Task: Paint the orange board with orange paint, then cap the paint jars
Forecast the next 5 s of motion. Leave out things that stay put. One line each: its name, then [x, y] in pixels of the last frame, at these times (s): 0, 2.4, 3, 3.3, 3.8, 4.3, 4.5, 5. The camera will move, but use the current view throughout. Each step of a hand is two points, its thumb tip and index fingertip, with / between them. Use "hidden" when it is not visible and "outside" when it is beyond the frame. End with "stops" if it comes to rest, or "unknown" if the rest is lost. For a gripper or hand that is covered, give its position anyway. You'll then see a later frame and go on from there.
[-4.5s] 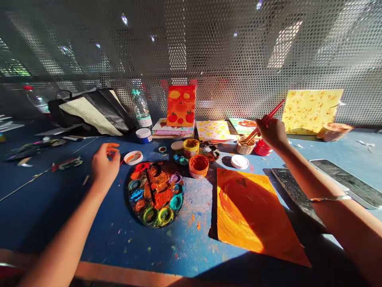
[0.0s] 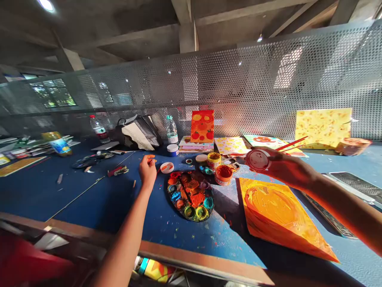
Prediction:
white jar lid: [258, 160] [284, 155] [307, 160] [242, 156] [190, 162] [213, 164] [217, 163] [234, 165]
red paint jar: hidden [283, 163] [305, 168] [241, 168] [182, 180] [209, 181] [211, 182] [228, 180]
left hand: [155, 157]/[154, 157] [164, 160]/[161, 161] [170, 154]/[168, 152] [244, 192]/[218, 150] [198, 191]/[190, 170] [227, 199]/[220, 177] [223, 200]/[221, 177] [242, 192]/[231, 167]
right hand: [263, 154]/[251, 150] [276, 162]/[280, 153] [295, 169]/[296, 157] [236, 177]/[237, 153] [188, 181]/[173, 159] [224, 182]/[204, 174] [223, 185]/[199, 170] [235, 184]/[222, 169]

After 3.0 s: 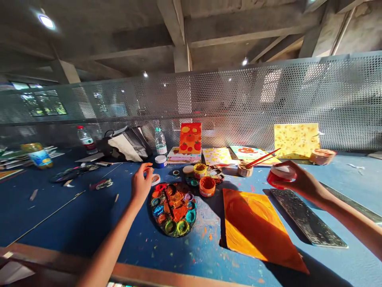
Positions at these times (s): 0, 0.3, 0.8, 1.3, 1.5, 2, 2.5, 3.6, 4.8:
white jar lid: [283, 171] [218, 170] [165, 180] [189, 182] [191, 181] [209, 183] [208, 179] hidden [204, 215]
red paint jar: [279, 179] [211, 183] [161, 193] [184, 194] [185, 195] [202, 193] [204, 192] [190, 191] [197, 234]
left hand: [156, 167]/[155, 165] [220, 205]/[198, 164] [176, 206]/[170, 184] [200, 214]/[199, 190] [194, 215]/[199, 191] [217, 205]/[209, 181] [219, 206]/[211, 184] [209, 210]/[206, 191] [220, 277]/[219, 232]
right hand: [272, 180]/[273, 168] [209, 191]/[211, 167] [165, 196]/[153, 174] [199, 196]/[180, 188] [196, 199]/[175, 185] [208, 198]/[199, 183] [206, 196]/[203, 184] [174, 184]/[190, 184] [208, 245]/[189, 211]

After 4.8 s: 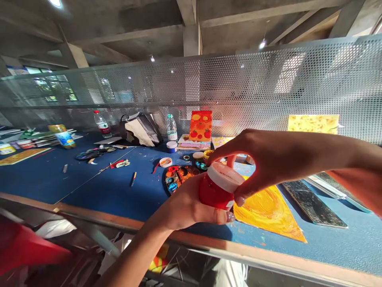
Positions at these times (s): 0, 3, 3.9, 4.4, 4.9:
white jar lid: [226, 175] [176, 146] stops
red paint jar: [217, 192] [176, 152] stops
orange-stained white lid: [165, 162] hidden [216, 166] stops
left hand: [236, 220]/[234, 195] [183, 150]/[178, 145] unknown
right hand: [227, 198]/[209, 177] [238, 165]/[237, 156] [222, 172]/[211, 164] [215, 175]/[209, 162] [214, 175]/[206, 158]

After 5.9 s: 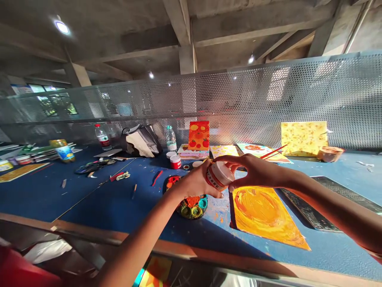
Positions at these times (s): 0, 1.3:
orange-stained white lid: [223, 173] [186, 153]
orange paint jar: [216, 178] [187, 161]
left hand: [224, 197]/[221, 171] [194, 166]/[183, 155]
right hand: [225, 185]/[214, 164] [230, 176]/[228, 160]

